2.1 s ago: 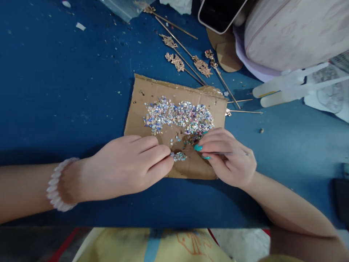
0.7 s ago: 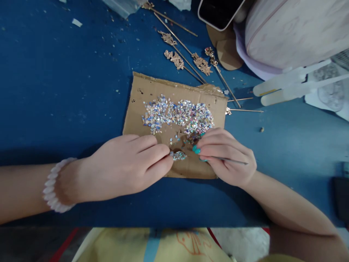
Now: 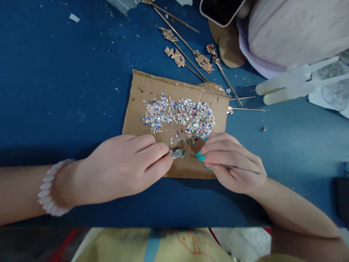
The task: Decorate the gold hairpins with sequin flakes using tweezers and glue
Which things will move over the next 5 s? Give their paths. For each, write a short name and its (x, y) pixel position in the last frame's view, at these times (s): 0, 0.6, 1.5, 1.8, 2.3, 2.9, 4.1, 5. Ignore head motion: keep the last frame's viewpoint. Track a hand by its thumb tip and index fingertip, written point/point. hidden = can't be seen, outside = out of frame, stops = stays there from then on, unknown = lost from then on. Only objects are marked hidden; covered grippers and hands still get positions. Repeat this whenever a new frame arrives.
metal tweezers: (224, 165) (223, 163) (222, 163) (225, 156) (222, 135) (232, 123) (226, 128) (230, 123)
left hand: (159, 160)/(164, 159) (160, 159)/(166, 158) (161, 159)/(164, 158) (160, 163)/(168, 160) (156, 160)/(168, 157) (156, 160)/(169, 157) (157, 157)/(176, 153) (158, 158)/(177, 154)
right hand: (204, 162)/(201, 164) (206, 160)/(201, 162) (204, 161)/(201, 164) (213, 152)/(208, 152) (214, 131)/(209, 133) (223, 122)/(217, 123) (220, 126)/(215, 128) (220, 121)/(216, 120)

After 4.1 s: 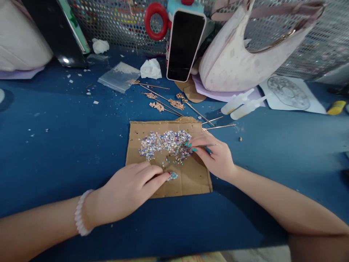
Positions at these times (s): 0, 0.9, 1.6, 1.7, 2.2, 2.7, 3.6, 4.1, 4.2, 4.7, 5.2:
metal tweezers: (198, 146) (200, 143) (199, 146) (199, 147) (203, 142) (203, 141) (207, 138) (203, 139) stops
right hand: (195, 146)/(190, 148) (194, 142)/(189, 143) (193, 146)/(187, 148) (193, 146)/(188, 149) (195, 141)/(191, 144) (196, 141)/(192, 143) (200, 137)/(196, 138) (196, 140)/(192, 140) (195, 142)/(190, 143) (198, 138)/(193, 139) (198, 140)/(193, 142)

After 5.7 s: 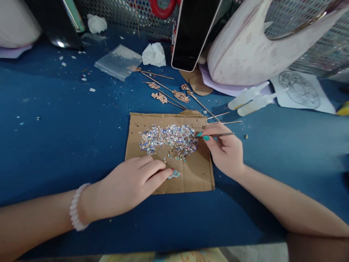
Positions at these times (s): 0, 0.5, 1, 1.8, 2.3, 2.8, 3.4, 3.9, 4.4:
metal tweezers: (213, 135) (210, 138) (210, 138) (210, 138) (213, 142) (205, 171) (203, 172) stops
left hand: (156, 178)/(171, 170) (156, 177)/(171, 171) (157, 178)/(172, 170) (157, 178)/(171, 170) (156, 176)/(171, 169) (157, 176)/(163, 172) stops
right hand: (205, 136)/(200, 136) (203, 138)/(198, 139) (203, 138)/(198, 139) (203, 139)/(198, 140) (205, 142)/(200, 143) (195, 171)/(190, 176) (192, 172)/(188, 177) stops

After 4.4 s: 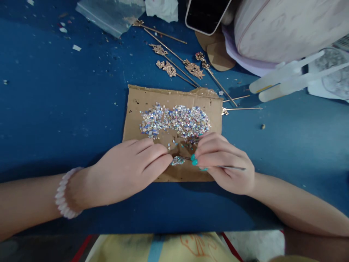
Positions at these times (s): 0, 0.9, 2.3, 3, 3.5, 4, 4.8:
metal tweezers: (215, 164) (213, 162) (204, 148) (214, 130) (215, 127) (212, 127) (211, 125)
left hand: (159, 164)/(164, 161) (161, 163)/(166, 160) (161, 162)/(165, 156) (136, 104)/(133, 78) (139, 111)/(139, 81) (140, 112)/(146, 89) unknown
right hand: (202, 162)/(196, 168) (202, 161)/(196, 168) (201, 150)/(194, 147) (206, 134)/(200, 128) (208, 132)/(201, 125) (205, 132)/(201, 126) (207, 127)/(197, 128)

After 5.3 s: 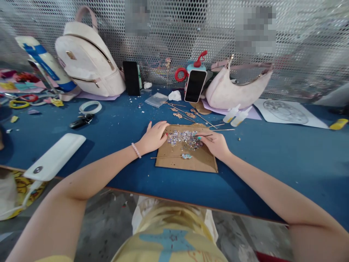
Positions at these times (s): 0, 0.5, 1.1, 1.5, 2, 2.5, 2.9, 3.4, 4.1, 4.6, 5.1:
metal tweezers: (202, 136) (193, 130) (191, 131) stops
right hand: (200, 136)/(195, 138) (191, 130)/(187, 132) (189, 131)/(186, 132) (188, 132)/(185, 134) stops

